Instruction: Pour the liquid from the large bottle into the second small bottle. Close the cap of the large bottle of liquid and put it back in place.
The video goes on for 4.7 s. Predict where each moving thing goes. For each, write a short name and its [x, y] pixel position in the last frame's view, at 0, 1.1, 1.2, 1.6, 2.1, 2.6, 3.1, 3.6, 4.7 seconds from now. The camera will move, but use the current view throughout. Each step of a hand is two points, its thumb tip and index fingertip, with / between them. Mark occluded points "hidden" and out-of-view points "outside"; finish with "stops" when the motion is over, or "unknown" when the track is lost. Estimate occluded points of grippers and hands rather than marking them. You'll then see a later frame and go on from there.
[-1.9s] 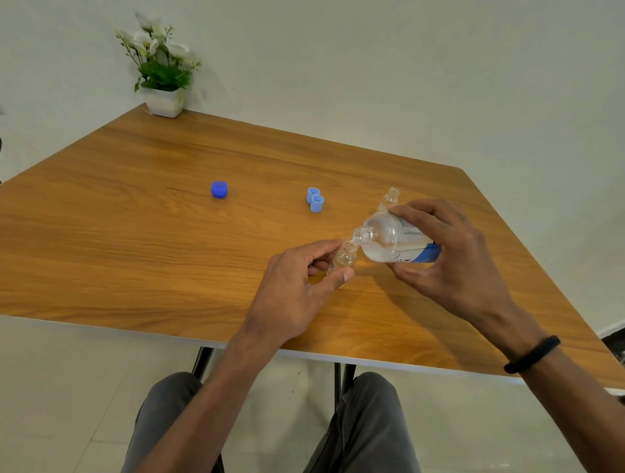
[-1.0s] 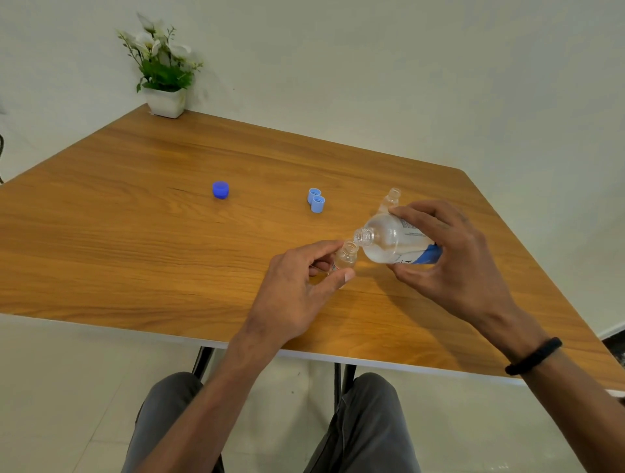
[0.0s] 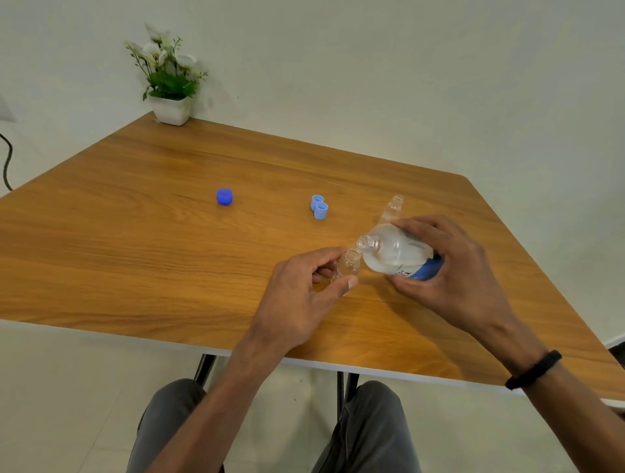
large clear bottle with blue label: [400, 252] [351, 159] [346, 150] [334, 139] [333, 142] [323, 145] [325, 148] [327, 148] [196, 131]
dark blue bottle cap: [225, 196] [225, 196] [225, 196] [230, 181] [237, 161] [332, 69] [326, 94] [335, 84] [189, 75]
small clear bottle: [348, 263] [294, 190] [288, 183] [280, 179] stops
left hand: [354, 276]/[350, 247] [300, 189]/[291, 172] [295, 180]/[285, 165] [287, 162]/[266, 134] [250, 169]/[245, 158] [341, 65]/[331, 67] [325, 93]/[324, 89] [353, 133]/[335, 77] [192, 108]/[141, 60]
right hand: [390, 279]/[395, 224] [335, 155]/[361, 131] [328, 146]/[355, 124] [317, 132]/[346, 115] [317, 131]/[346, 117] [302, 136]/[336, 116] [306, 138]/[335, 121] [317, 146]/[337, 121] [174, 119]/[192, 109]

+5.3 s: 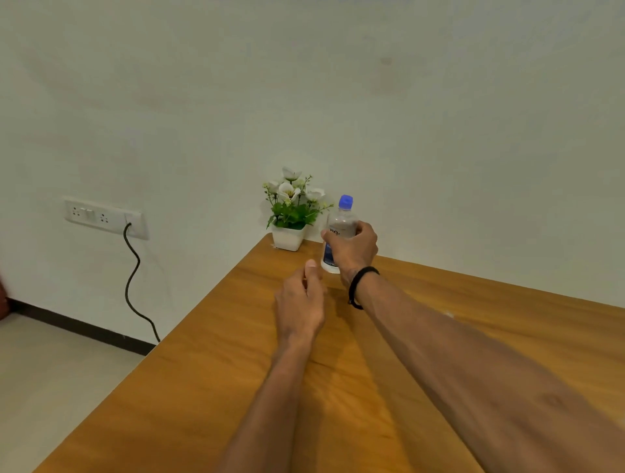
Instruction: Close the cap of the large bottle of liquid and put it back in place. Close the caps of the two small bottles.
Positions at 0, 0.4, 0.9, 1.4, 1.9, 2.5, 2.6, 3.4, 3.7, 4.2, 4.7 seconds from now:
small clear bottle: [435, 339] [435, 339] [435, 339] [435, 339] [440, 327] [469, 329] [473, 331] [485, 345] [487, 343] [492, 347] [487, 342]
small light blue cap: [500, 384] [500, 384] [500, 384] [500, 384] [499, 347] [515, 327] [516, 322] [512, 321] [513, 319] [522, 325] [511, 320]
left hand: [309, 258]/[326, 277] [310, 256]/[331, 283] [327, 258]/[336, 276] [453, 356]/[415, 307] [452, 340]/[428, 321] [483, 345]/[460, 313] [485, 348]/[464, 318] [500, 362]/[476, 320] [502, 361]/[480, 319] [506, 366]/[484, 319] [502, 357]/[478, 318]
right hand: [323, 231]/[348, 224] [319, 224]/[342, 215] [364, 218]/[380, 201] [494, 345]/[506, 321] [484, 341]/[491, 348] [512, 326]/[520, 318] [514, 322]/[523, 319] [505, 324]/[518, 309] [510, 319]/[512, 303] [509, 321]/[518, 320] [524, 317]/[534, 287]

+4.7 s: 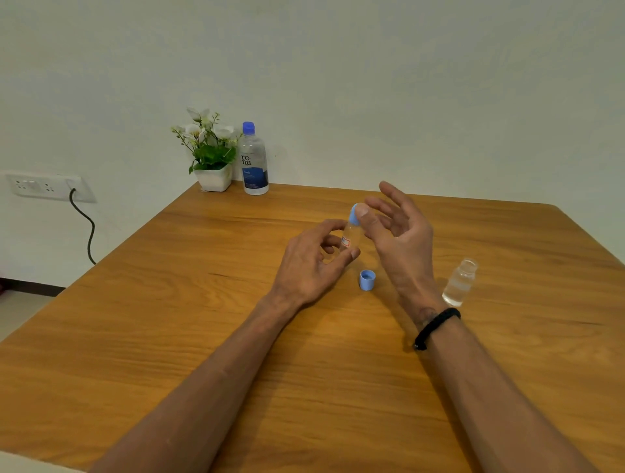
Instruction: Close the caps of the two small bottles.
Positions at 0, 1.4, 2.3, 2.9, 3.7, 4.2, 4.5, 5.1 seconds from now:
small clear bottle: [349, 237] [350, 238] [351, 239] [351, 240] [353, 241] [352, 248] [336, 243] [336, 246]
small light blue cap: [357, 215] [361, 216] [361, 217] [362, 217] [366, 219] [363, 226] [338, 223] [336, 225]
small light blue cap: [367, 280] [367, 280] [367, 280] [367, 280] [367, 280] [367, 280] [367, 280] [445, 181]
left hand: [357, 247]/[346, 220] [360, 251]/[349, 222] [361, 250]/[350, 223] [361, 252]/[350, 224] [361, 253]/[351, 227] [358, 257]/[348, 230] [346, 251]/[329, 230] [355, 237]/[327, 209]
right hand: [359, 209]/[382, 185] [361, 223]/[376, 191] [359, 225]/[378, 194] [358, 224]/[374, 201] [358, 220]/[380, 198] [347, 227]/[375, 206] [342, 290]/[354, 268] [442, 191]/[445, 167]

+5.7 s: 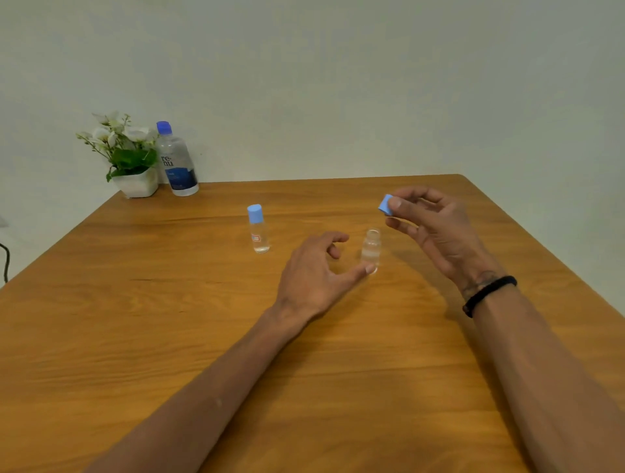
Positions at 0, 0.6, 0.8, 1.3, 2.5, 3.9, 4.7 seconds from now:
small clear bottle: [370, 251] [368, 241] [364, 241] [357, 237] [352, 237] [347, 237] [336, 240]
small light blue cap: [387, 205] [373, 212] [370, 212] [362, 211] [358, 211] [353, 214] [344, 216]
left hand: [372, 263]/[349, 234] [377, 249]/[373, 239] [374, 249]/[367, 241] [369, 242]/[364, 233] [366, 241]/[356, 230] [365, 244]/[346, 238] [352, 243]/[336, 233]
right hand: [393, 206]/[395, 200] [378, 212]/[375, 211] [377, 213]/[377, 210] [364, 211]/[365, 201] [359, 218]/[364, 194] [360, 218]/[364, 191] [336, 225]/[351, 206]

